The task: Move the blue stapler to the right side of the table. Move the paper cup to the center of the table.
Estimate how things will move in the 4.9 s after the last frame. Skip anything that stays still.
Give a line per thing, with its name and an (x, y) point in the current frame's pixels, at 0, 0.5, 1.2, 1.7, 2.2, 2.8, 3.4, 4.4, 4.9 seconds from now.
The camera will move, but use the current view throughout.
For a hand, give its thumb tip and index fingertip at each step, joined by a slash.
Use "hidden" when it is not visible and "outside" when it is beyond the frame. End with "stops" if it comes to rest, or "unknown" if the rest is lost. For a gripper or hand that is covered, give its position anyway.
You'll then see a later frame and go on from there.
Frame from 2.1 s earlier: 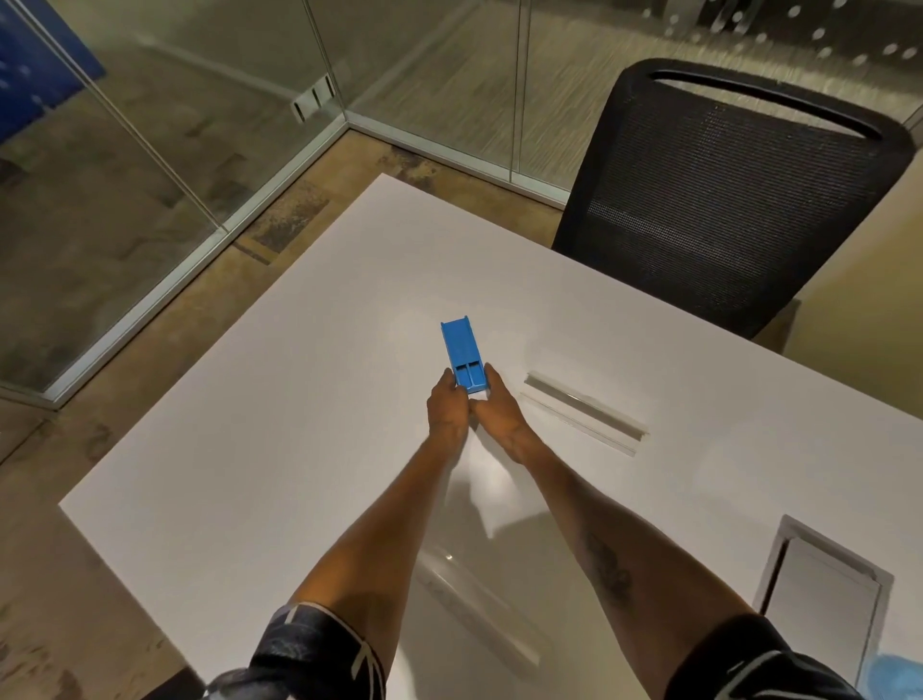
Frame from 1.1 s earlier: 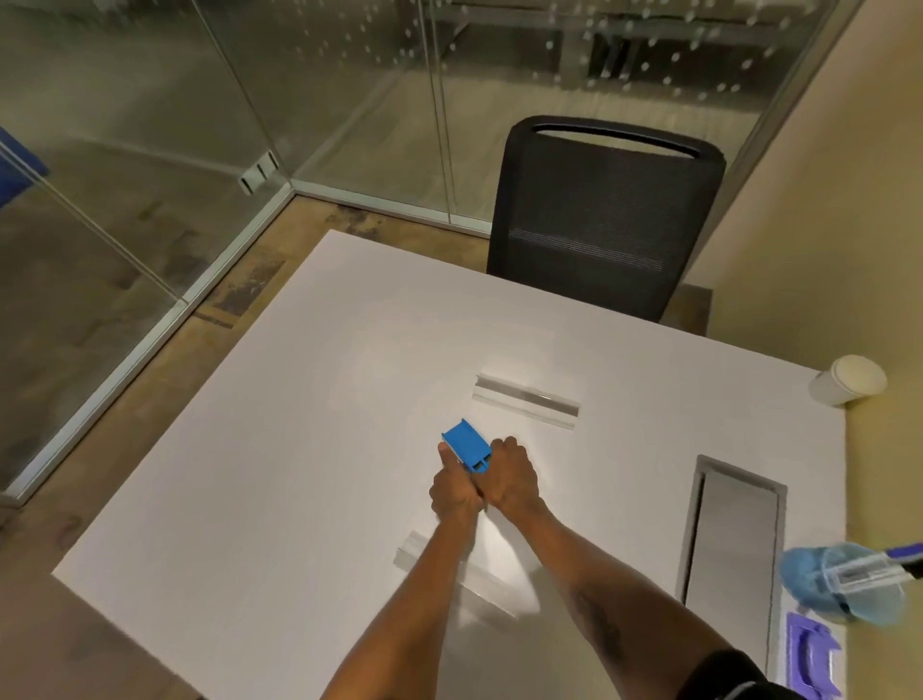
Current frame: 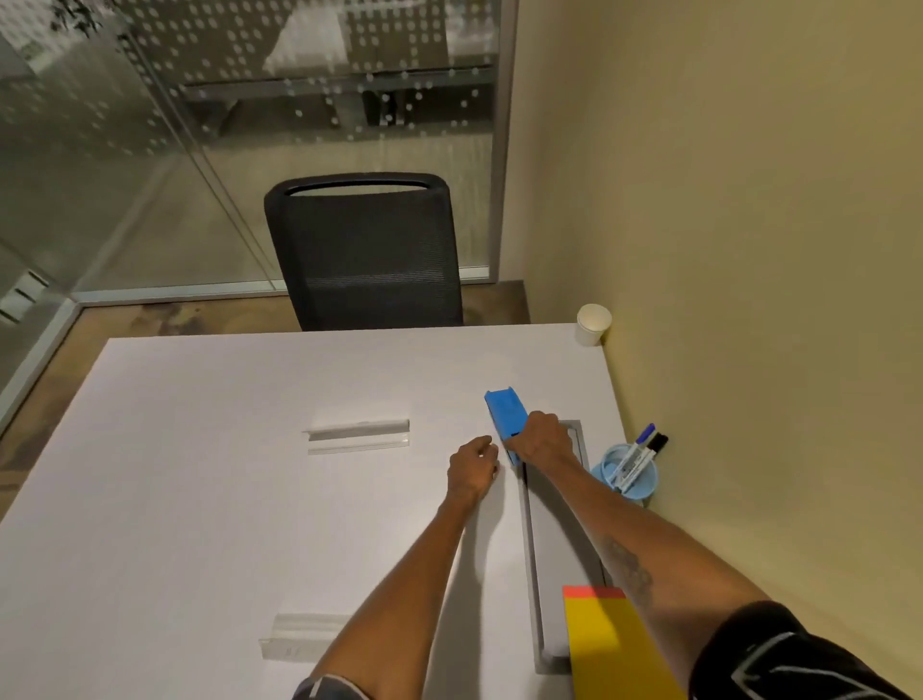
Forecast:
blue stapler: (509, 419) (557, 391) (592, 394) (601, 410) (599, 412) (599, 413) (602, 425) stops
white paper cup: (590, 331) (590, 331) (590, 331) (590, 331) (590, 331) (590, 331) (590, 331) (581, 338) (576, 345)
left hand: (492, 447)/(493, 443) (503, 462)/(486, 433) (493, 497)/(479, 435) (491, 498)/(478, 436) (492, 497)/(479, 436) (490, 498)/(479, 436) (496, 494)/(480, 428) (494, 496)/(478, 428) (485, 488)/(475, 445)
right hand: (503, 444)/(528, 434) (549, 408)/(574, 408) (590, 414)/(610, 413) (602, 427)/(616, 423) (603, 429)/(615, 424) (604, 410)/(618, 408) (590, 353)/(604, 333) (596, 342)/(597, 337) (588, 349)/(593, 342)

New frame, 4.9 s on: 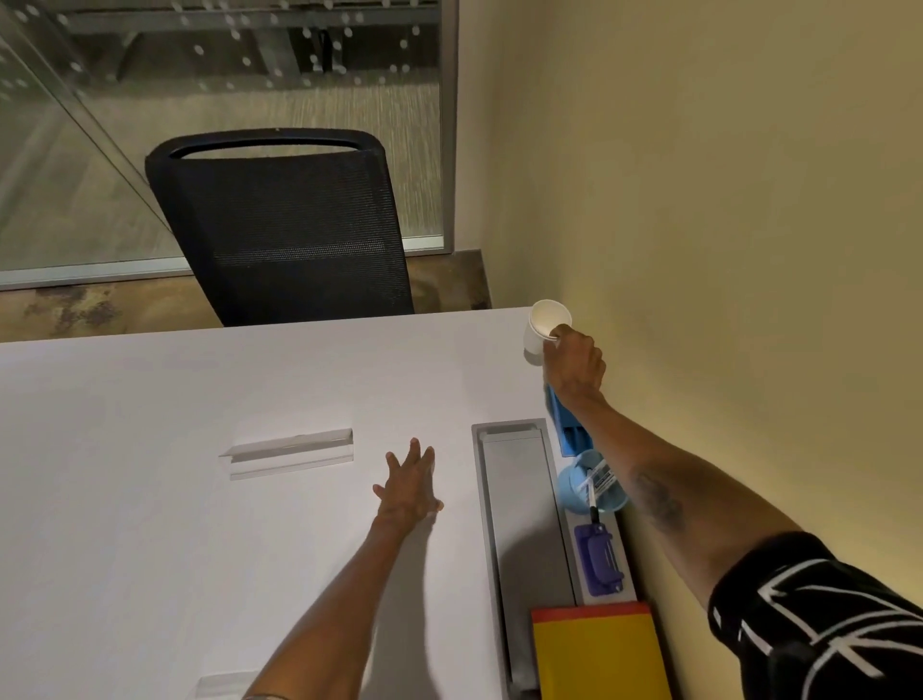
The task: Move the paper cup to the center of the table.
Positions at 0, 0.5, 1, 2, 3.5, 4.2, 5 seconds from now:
white paper cup: (548, 322) (533, 361) (467, 480) outside outside outside outside
white paper cup: (539, 336) (524, 378) (458, 498) outside outside outside outside
left hand: (442, 508)/(428, 457) (435, 495)/(424, 451) (453, 551)/(404, 465) outside/(360, 695) outside outside outside
right hand: (554, 345)/(559, 335) (546, 385)/(545, 376) (481, 503)/(483, 483) outside/(384, 652) unknown

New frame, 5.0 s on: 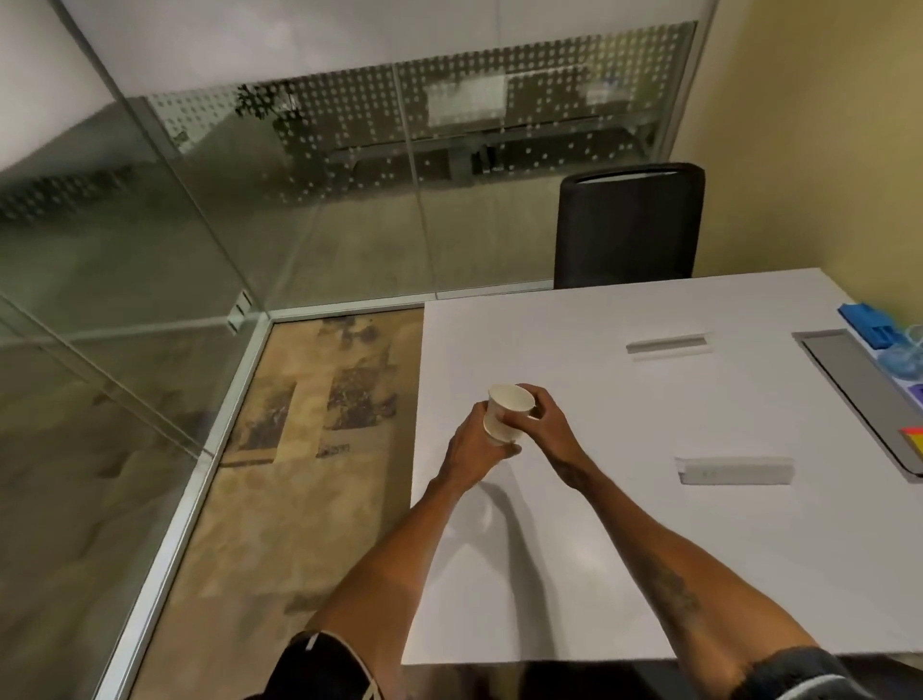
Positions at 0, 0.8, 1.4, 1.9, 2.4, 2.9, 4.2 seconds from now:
white paper cup: (509, 406) (476, 391) (476, 405) (572, 399) (629, 419) (649, 438) (627, 399)
white paper cup: (502, 423) (426, 376) (419, 359) (517, 326) (592, 348) (624, 367) (607, 345)
left hand: (524, 447)/(499, 411) (429, 395)/(431, 357) (415, 376)/(426, 343) (509, 339)/(527, 312) (582, 359)/(602, 342) (611, 374)/(635, 361) (594, 350)/(618, 338)
right hand: (500, 412)/(512, 388) (463, 382)/(493, 382) (461, 391)/(498, 403) (551, 391)/(595, 411) (610, 410)/(648, 432) (628, 430)/(662, 453) (623, 391)/(644, 396)

